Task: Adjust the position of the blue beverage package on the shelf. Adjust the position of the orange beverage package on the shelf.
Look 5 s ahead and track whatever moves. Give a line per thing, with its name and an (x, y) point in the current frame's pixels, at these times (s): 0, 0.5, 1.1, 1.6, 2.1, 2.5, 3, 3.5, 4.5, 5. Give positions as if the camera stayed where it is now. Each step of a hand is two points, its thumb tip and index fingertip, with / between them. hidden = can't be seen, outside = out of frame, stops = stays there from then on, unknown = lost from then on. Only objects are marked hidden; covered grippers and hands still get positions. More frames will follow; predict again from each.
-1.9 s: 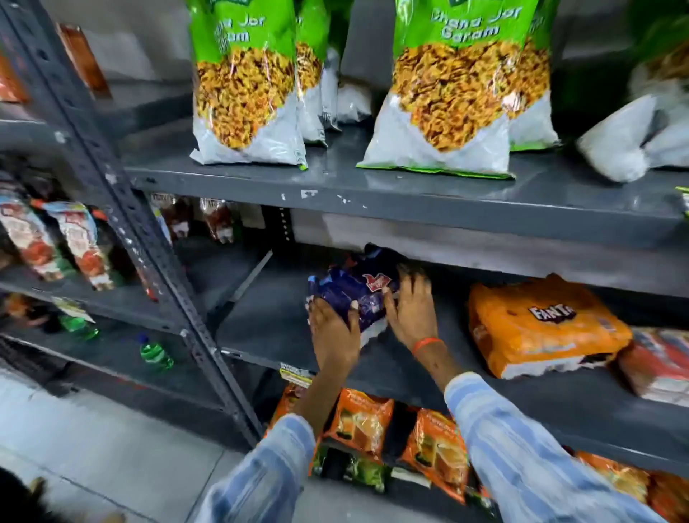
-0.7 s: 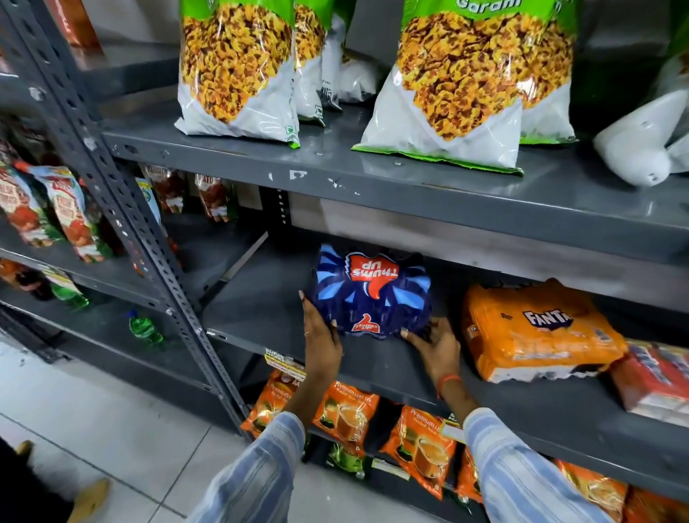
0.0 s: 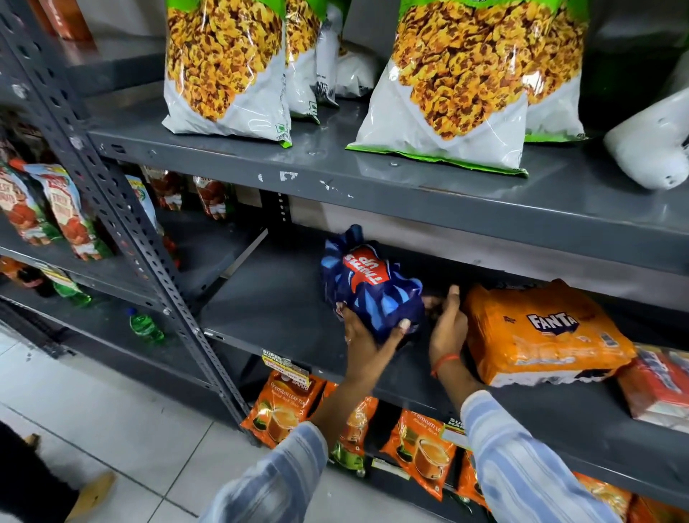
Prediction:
blue Thums Up bottle multipack: (371, 286) (357, 276) (341, 303) (341, 313) stops
orange Fanta bottle multipack: (546, 332) (546, 332) (546, 332) (546, 332) (546, 332) (550, 336) (533, 332) (514, 337) (527, 339) (522, 358)
left hand: (404, 318)/(351, 299) (366, 307)/(300, 294) (303, 311)/(292, 295) (299, 321)/(290, 302) (337, 307)/(286, 280) (514, 339)/(469, 299) (523, 345)/(494, 327) (477, 370)/(444, 331) (549, 378)/(458, 335) (518, 379)/(448, 331)
right hand: (451, 300)/(424, 310) (407, 314)/(367, 324) (402, 280)/(372, 289) (393, 323)/(382, 344) (421, 294)/(425, 286) (544, 319)/(556, 304) (597, 330)/(597, 340) (586, 383)/(594, 365) (584, 390)/(529, 398) unknown

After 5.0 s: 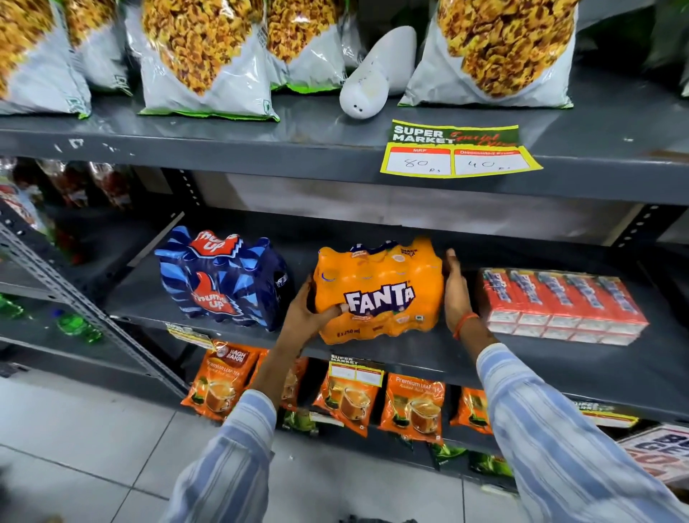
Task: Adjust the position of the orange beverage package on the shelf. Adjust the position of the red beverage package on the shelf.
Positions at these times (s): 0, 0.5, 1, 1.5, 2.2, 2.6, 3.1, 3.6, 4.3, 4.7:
orange Fanta bottle multipack: (378, 291) (362, 300) (354, 298) stops
red juice carton multipack: (561, 305) (561, 305) (561, 305) (561, 305) (505, 299) (502, 313) (503, 324) (498, 328) (489, 319) (468, 329)
left hand: (354, 305)/(318, 278) (317, 307)/(301, 290) (324, 301)/(291, 279) (366, 285)/(314, 270) (527, 316)/(505, 303) (515, 356)/(475, 316) outside/(551, 341) (559, 345)/(501, 322) (494, 358)/(462, 319) (430, 345)/(419, 345)

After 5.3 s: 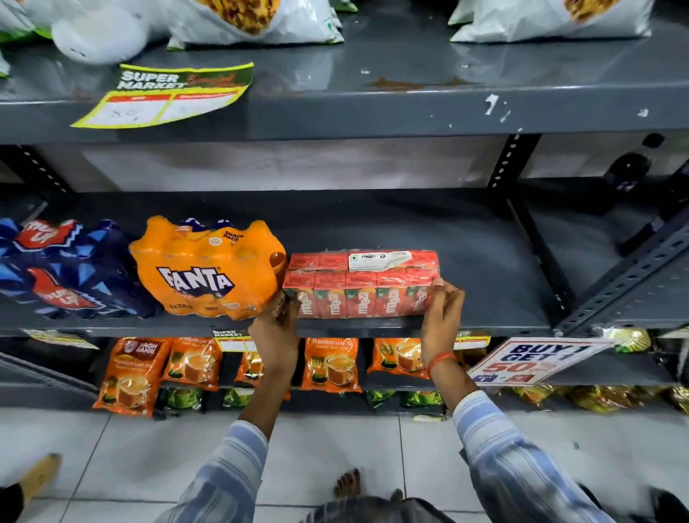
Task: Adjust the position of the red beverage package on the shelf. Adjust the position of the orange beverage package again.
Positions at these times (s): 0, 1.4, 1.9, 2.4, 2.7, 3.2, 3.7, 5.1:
orange Fanta bottle multipack: (208, 269) (208, 269) (208, 269) (208, 269) (207, 270) (223, 268) (233, 269) (235, 269)
red juice carton multipack: (363, 285) (411, 287) (414, 287) (443, 288) stops
left hand: (293, 301)/(291, 303) (355, 303)/(349, 293) (358, 303)/(346, 291) (211, 272)/(156, 241) (171, 282)/(139, 262) (188, 288)/(155, 267) (198, 289)/(165, 265) (72, 279)/(43, 239)
right hand: (438, 286)/(435, 287) (501, 290)/(494, 294) (501, 287)/(495, 287) (297, 253)/(326, 233) (240, 271)/(270, 256) (257, 271)/(283, 255) (271, 275)/(295, 258) (124, 254)/(163, 232)

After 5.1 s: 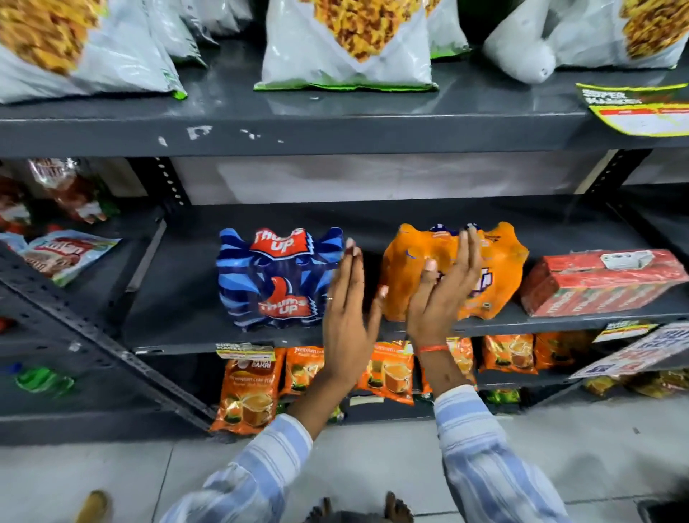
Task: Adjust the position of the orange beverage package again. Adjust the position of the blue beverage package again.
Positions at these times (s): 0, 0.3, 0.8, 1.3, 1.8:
left hand: (367, 283)/(334, 245) (272, 276)/(217, 261) (266, 278)/(225, 264) stops
right hand: (421, 257)/(445, 235) (332, 272)/(348, 253) stops

